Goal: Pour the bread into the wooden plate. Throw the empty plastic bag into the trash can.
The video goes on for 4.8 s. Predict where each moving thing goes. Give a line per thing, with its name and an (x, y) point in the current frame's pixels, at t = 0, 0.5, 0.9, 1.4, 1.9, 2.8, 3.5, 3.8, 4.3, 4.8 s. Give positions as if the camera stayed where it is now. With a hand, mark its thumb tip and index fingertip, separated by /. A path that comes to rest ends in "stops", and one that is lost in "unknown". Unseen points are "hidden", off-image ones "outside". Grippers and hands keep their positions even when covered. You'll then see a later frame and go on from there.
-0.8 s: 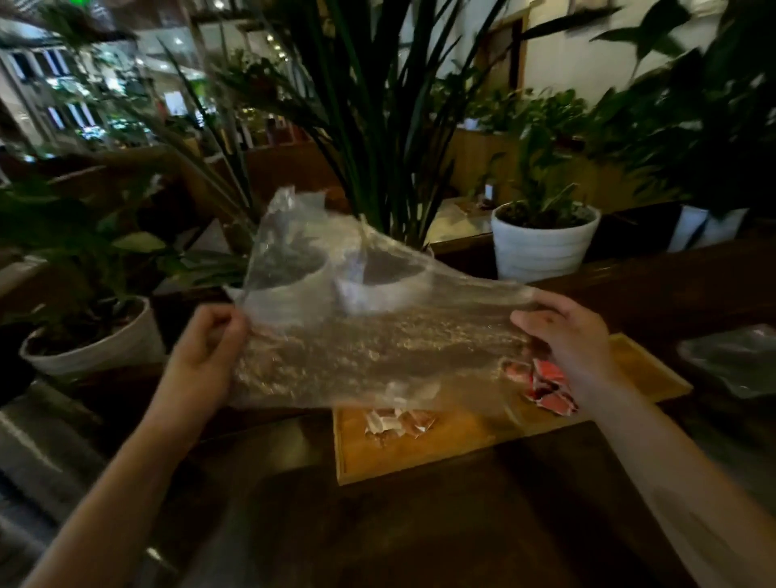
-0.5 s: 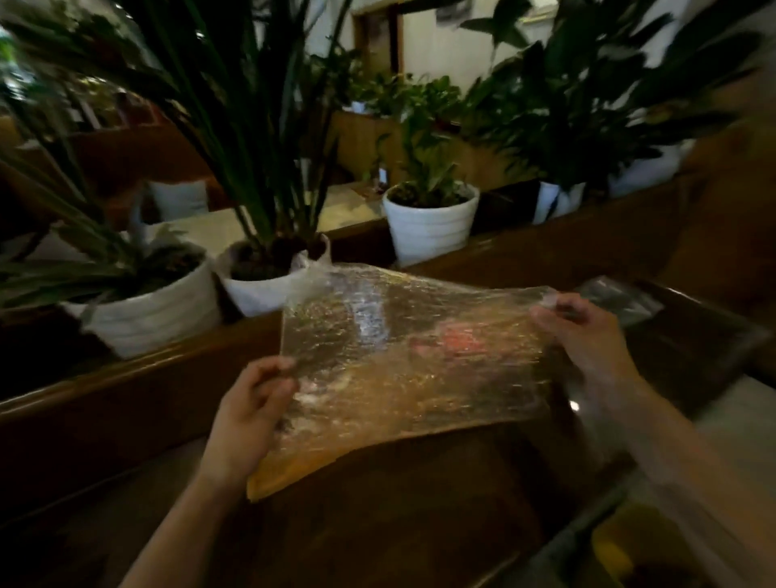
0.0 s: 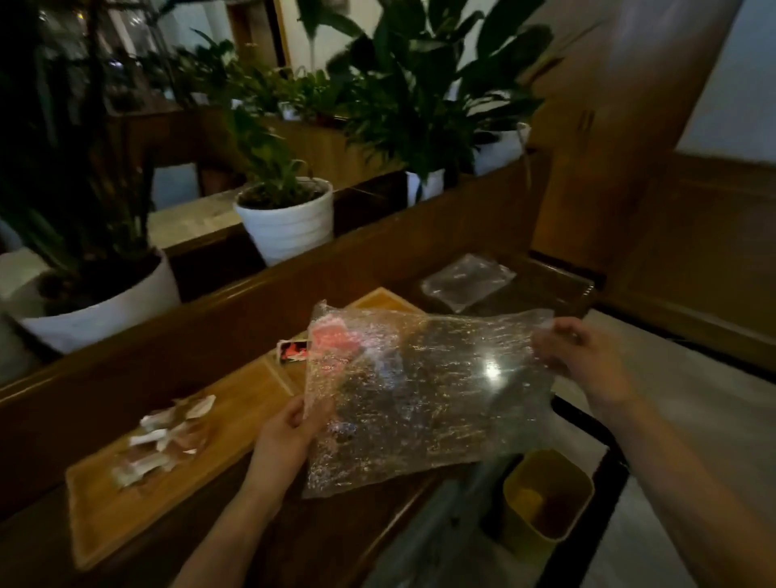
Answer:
large crinkled clear plastic bag: (424, 394) (604, 399) (646, 369) (655, 320) (656, 299) (721, 306) outside (731, 421) (659, 484) (616, 523)
small clear plastic bag: (467, 281) (467, 281) (467, 281) (467, 281) (486, 285) (554, 293) (657, 357) (628, 407) (596, 483) (560, 522)
left hand: (330, 399)/(332, 391) (502, 400)/(506, 399) (551, 377)/(554, 372) (589, 338)/(593, 333) (535, 296)/(526, 286) (570, 273)/(568, 271) (695, 330)/(700, 331) (658, 387)/(659, 388) (609, 460)/(615, 458) (568, 496)/(569, 502)
right hand: (535, 339)/(537, 331) (711, 345)/(712, 334) outside (680, 343)/(655, 347) (658, 307)/(660, 298) (745, 315)/(739, 304) outside (750, 423)/(742, 409) (673, 479)/(670, 469) (622, 510)/(618, 509)

